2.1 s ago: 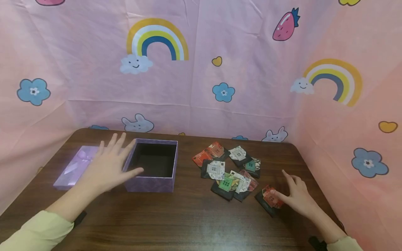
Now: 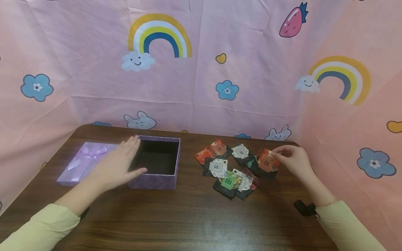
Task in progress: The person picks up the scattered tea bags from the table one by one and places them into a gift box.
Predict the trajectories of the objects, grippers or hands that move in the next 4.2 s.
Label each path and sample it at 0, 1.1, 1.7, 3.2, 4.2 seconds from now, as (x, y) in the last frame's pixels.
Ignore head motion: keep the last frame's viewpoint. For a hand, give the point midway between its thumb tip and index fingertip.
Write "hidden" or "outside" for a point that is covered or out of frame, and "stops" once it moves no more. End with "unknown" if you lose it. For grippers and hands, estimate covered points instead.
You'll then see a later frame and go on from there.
orange-red and black tea bag: (266, 163) (191, 136) (161, 149) (158, 166) (158, 166)
right hand: (265, 153) (190, 126) (159, 138) (151, 149) (187, 134)

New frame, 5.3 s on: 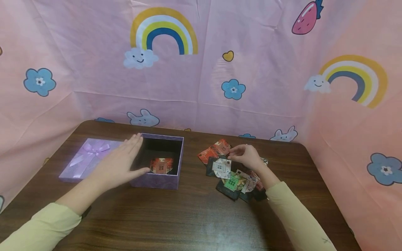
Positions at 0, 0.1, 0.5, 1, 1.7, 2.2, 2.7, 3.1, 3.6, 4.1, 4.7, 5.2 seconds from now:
white and black tea bag: (219, 167) (219, 167) (219, 167) (219, 168) (219, 162) (215, 147) (194, 135) (173, 140) (162, 154) (161, 163) (161, 165) (161, 166)
right hand: (223, 154) (223, 156) (224, 161) (222, 163) (222, 152) (215, 133) (192, 120) (170, 123) (153, 139) (149, 150) (148, 150) (154, 143)

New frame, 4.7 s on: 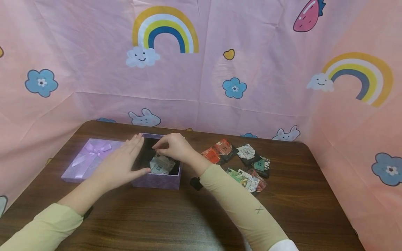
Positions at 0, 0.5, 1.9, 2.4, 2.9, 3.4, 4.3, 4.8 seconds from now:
right hand: (149, 150) (155, 143) (220, 125) (235, 130) (245, 137) (248, 144) (242, 150) (244, 149)

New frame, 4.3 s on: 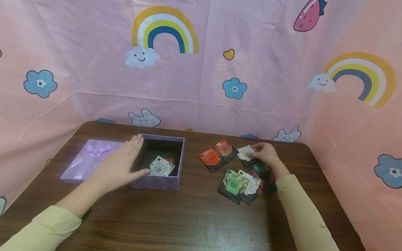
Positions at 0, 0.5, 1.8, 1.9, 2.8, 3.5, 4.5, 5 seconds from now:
white and black tea bag: (247, 155) (248, 154) (249, 139) (246, 138) (211, 132) (175, 138) (160, 160) (159, 165)
right hand: (243, 151) (245, 150) (252, 134) (250, 133) (214, 126) (179, 132) (160, 154) (160, 155)

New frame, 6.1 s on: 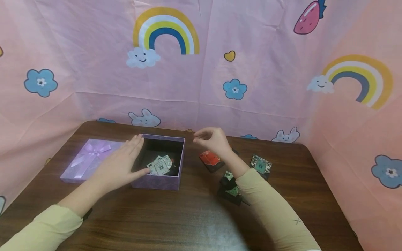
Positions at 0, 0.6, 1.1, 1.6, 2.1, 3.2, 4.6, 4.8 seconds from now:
orange-red and black tea bag: (225, 150) (225, 150) (225, 150) (225, 150) (225, 149) (226, 148) (203, 130) (192, 130)
right hand: (188, 139) (205, 140) (217, 140) (220, 141) (219, 144) (220, 142) (205, 123) (195, 123)

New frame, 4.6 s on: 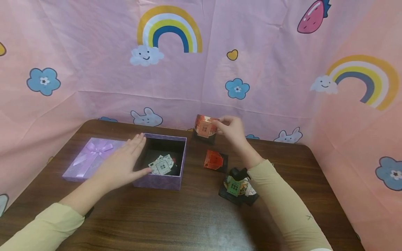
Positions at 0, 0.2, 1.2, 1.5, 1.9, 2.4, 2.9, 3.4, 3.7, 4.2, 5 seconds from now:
orange-red and black tea bag: (205, 129) (194, 130) (162, 156) (161, 160) (160, 164) stops
right hand: (207, 123) (197, 123) (163, 148) (160, 153) (159, 156) (161, 153) (175, 144) (193, 142) (200, 143) (205, 147) (206, 152)

